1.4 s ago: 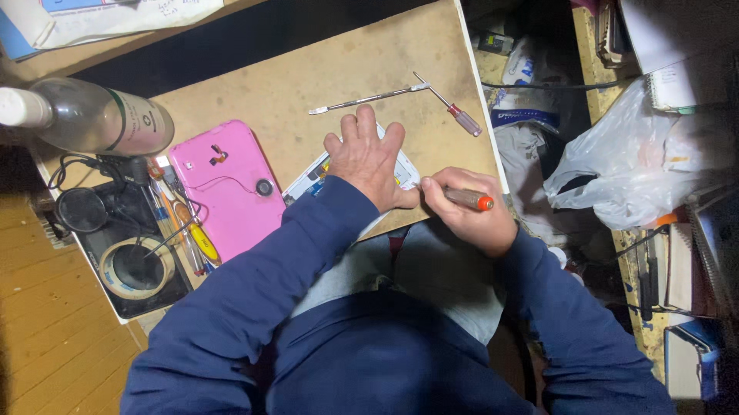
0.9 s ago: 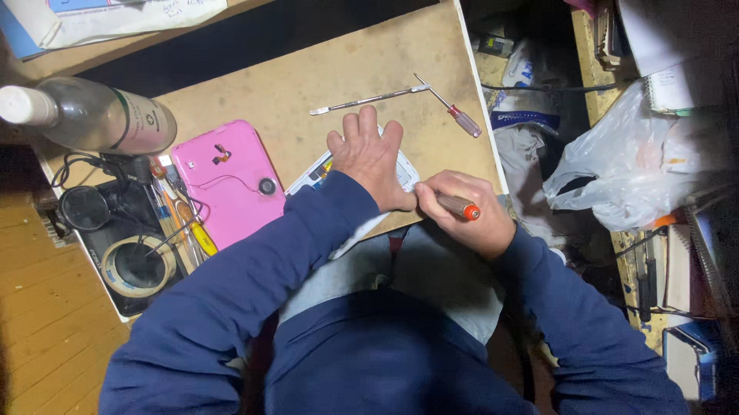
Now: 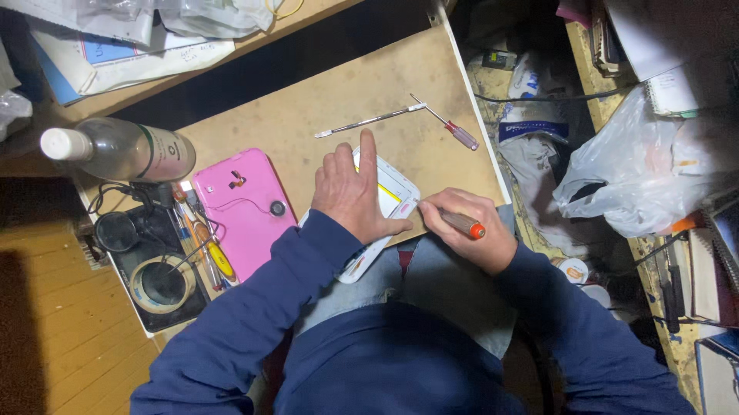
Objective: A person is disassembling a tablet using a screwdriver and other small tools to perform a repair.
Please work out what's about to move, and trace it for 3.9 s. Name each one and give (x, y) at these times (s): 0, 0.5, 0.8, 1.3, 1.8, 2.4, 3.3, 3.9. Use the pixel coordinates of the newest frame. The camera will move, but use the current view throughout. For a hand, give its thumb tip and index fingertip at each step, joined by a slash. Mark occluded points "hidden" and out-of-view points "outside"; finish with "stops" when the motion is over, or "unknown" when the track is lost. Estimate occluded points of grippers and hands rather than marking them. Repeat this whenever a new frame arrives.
brown-handled screwdriver with orange cap: (456, 220) (461, 218) (458, 213) (453, 214) (463, 200) (471, 212) (458, 209) (475, 209)
left hand: (411, 228)/(364, 133) (403, 226)/(378, 135) stops
right hand: (422, 204)/(420, 212) (424, 200)/(424, 213) (424, 200)/(427, 214) (419, 210)/(425, 217) (426, 206)/(417, 207) (433, 205)/(432, 207) (421, 199)/(425, 210) (436, 199)/(433, 200)

